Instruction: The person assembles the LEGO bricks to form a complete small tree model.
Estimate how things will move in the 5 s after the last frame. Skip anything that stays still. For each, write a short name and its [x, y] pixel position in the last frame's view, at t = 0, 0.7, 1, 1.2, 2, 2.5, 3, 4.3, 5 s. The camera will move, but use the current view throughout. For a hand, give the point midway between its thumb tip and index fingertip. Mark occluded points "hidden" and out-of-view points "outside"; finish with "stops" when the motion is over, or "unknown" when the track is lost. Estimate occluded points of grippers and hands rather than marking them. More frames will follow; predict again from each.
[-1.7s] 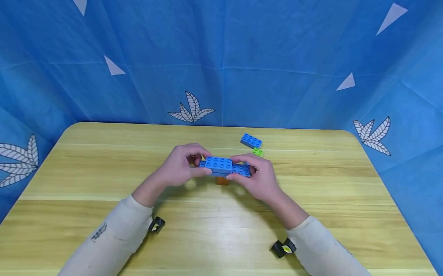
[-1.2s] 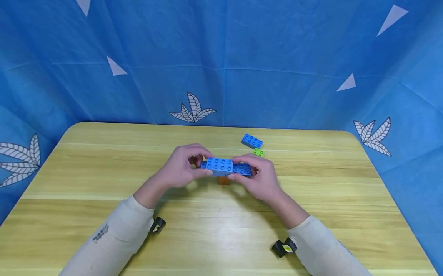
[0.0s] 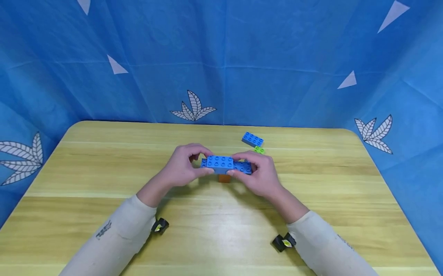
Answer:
blue 2x2 LEGO brick: hidden [251, 160] [252, 160] [252, 160] [257, 154] [248, 159] [242, 163] stops
right hand: [232, 165] [258, 156] [256, 161] [255, 162] [259, 155] [252, 160] [245, 163] [265, 147] [266, 140]

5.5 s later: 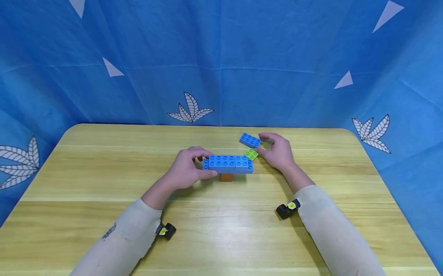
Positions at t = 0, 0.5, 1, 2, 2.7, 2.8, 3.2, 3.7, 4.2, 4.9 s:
blue 2x4 LEGO brick: [251, 141] [254, 138] [250, 138] [232, 156] [230, 158] stops
left hand: [217, 166] [218, 165] [218, 165] [218, 165] [218, 165] [218, 161] [226, 155] [226, 156] [226, 158] [225, 160]
right hand: [258, 141] [261, 139] [257, 140] [240, 158] [237, 159] stops

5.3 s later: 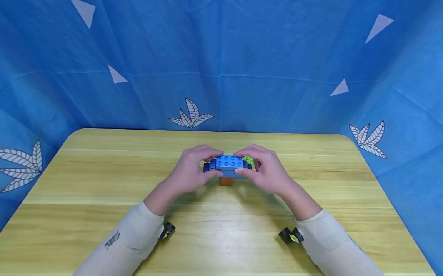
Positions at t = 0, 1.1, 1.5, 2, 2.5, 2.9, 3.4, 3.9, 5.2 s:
lime green 2x2 LEGO brick: [248, 160] [248, 160] [248, 160] [248, 160] [251, 157] [252, 146] [236, 152] [230, 157] [231, 158]
right hand: [235, 164] [236, 163] [246, 154] [254, 156] [254, 158] [255, 148] [239, 153] [233, 158] [247, 165]

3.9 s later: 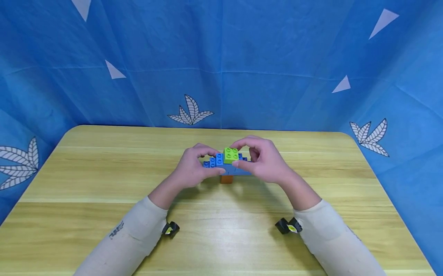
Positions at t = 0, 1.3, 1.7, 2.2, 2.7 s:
LEGO tree model with orange trunk: [227, 172] [227, 170] [227, 169] [228, 156] [226, 156]
blue 2x4 LEGO brick: [221, 169] [221, 169] [222, 168] [222, 152] [221, 149]
blue 2x2 LEGO brick: [242, 167] [242, 167] [242, 167] [240, 153] [237, 150]
blue 2x4 LEGO brick: [228, 163] [229, 164] [230, 163] [228, 145] [226, 143]
lime green 2x2 LEGO brick: [231, 155] [231, 156] [230, 155] [229, 138] [226, 138]
left hand: [225, 162] [217, 164] [210, 167] [210, 155] [210, 156]
right hand: [233, 156] [248, 163] [250, 167] [248, 156] [246, 157]

